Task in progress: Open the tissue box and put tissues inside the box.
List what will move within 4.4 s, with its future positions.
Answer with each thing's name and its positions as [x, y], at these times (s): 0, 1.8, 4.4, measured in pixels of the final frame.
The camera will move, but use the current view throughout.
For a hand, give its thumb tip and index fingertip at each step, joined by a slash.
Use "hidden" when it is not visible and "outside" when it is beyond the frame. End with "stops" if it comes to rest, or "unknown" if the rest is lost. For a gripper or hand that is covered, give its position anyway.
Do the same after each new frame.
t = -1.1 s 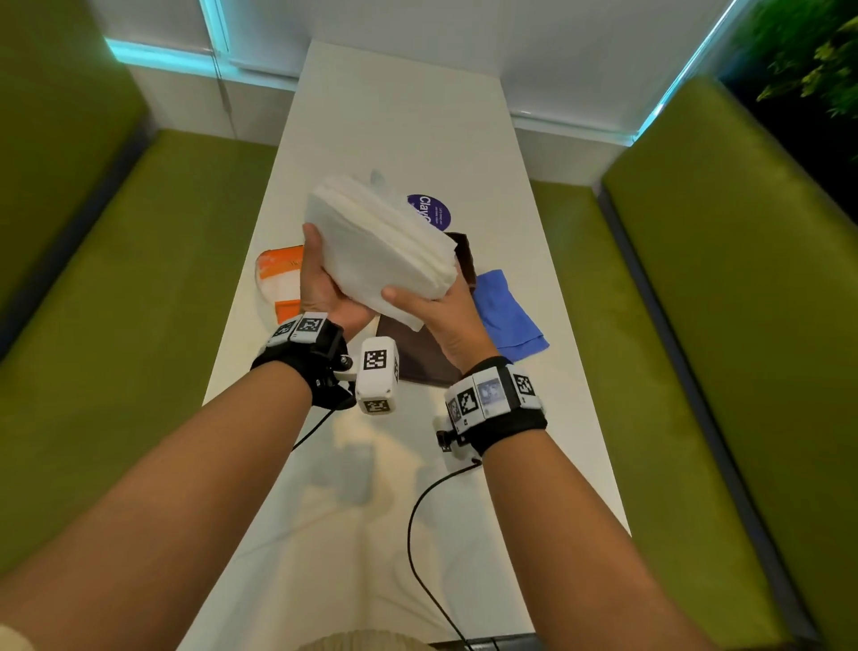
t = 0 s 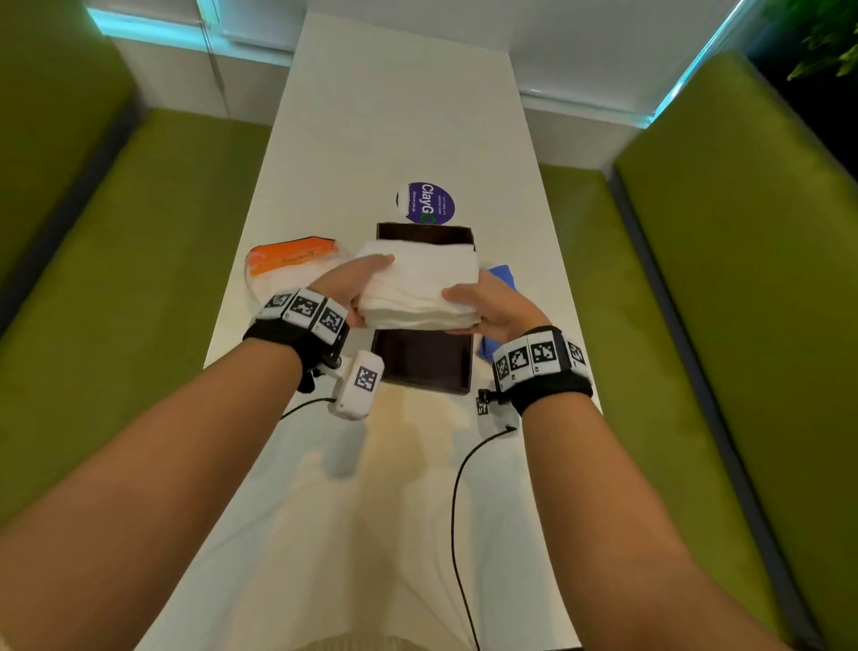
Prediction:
stack of white tissues: [418, 283] [423, 250] [423, 250]

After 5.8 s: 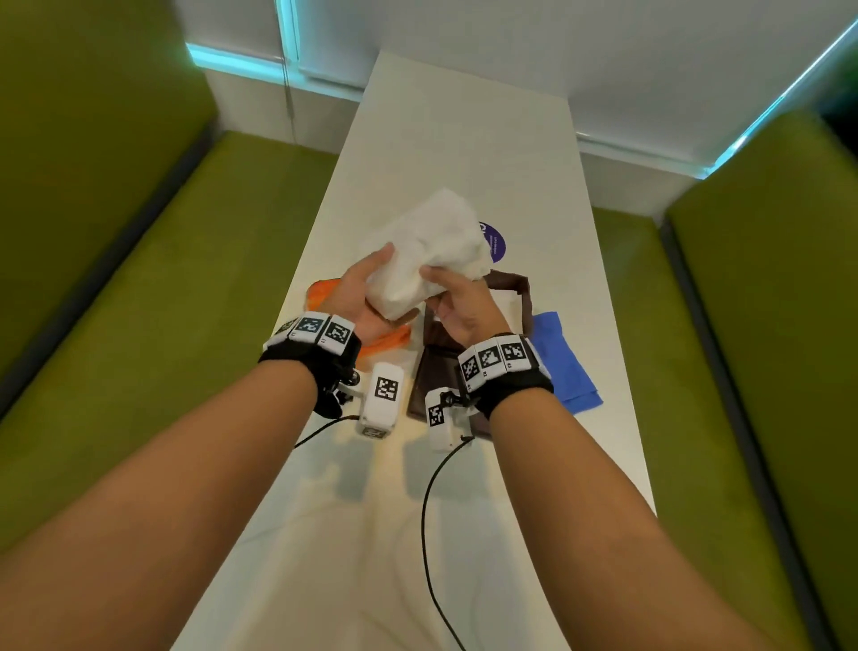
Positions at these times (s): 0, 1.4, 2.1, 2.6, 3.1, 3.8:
stack of white tissues: [428, 251] [450, 320] [494, 285] [477, 297] hidden hidden
left hand: [395, 251]/[413, 263] [402, 262]/[434, 277] [456, 278]/[450, 239] [448, 318]/[441, 278] unknown
right hand: [418, 273]/[422, 244] [472, 325]/[473, 299] [542, 301]/[530, 260] [515, 309]/[510, 282] unknown

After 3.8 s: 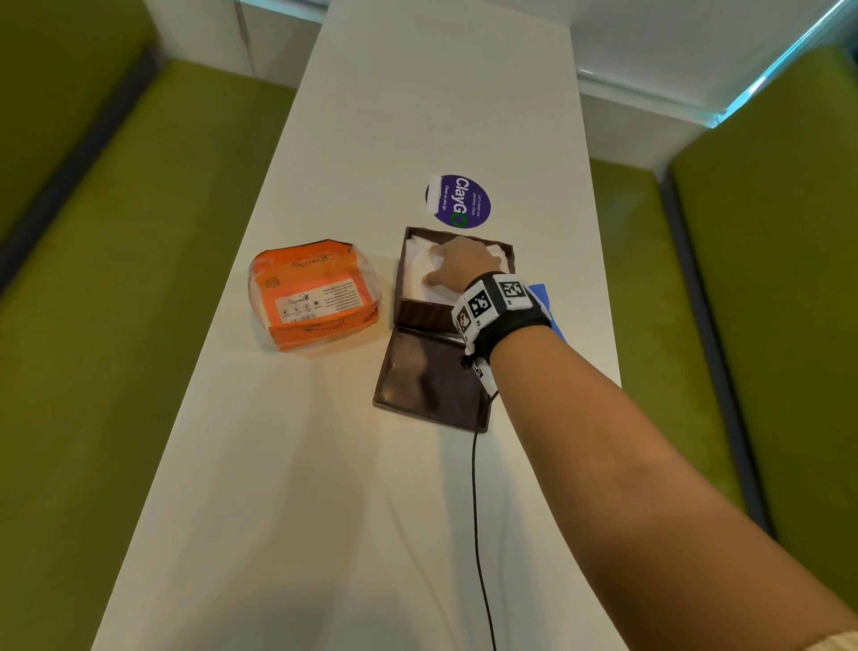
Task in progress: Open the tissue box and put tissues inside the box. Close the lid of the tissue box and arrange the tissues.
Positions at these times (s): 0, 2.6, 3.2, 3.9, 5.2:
brown tissue box lid: [433, 380] hidden [464, 260] [461, 268] [449, 281]

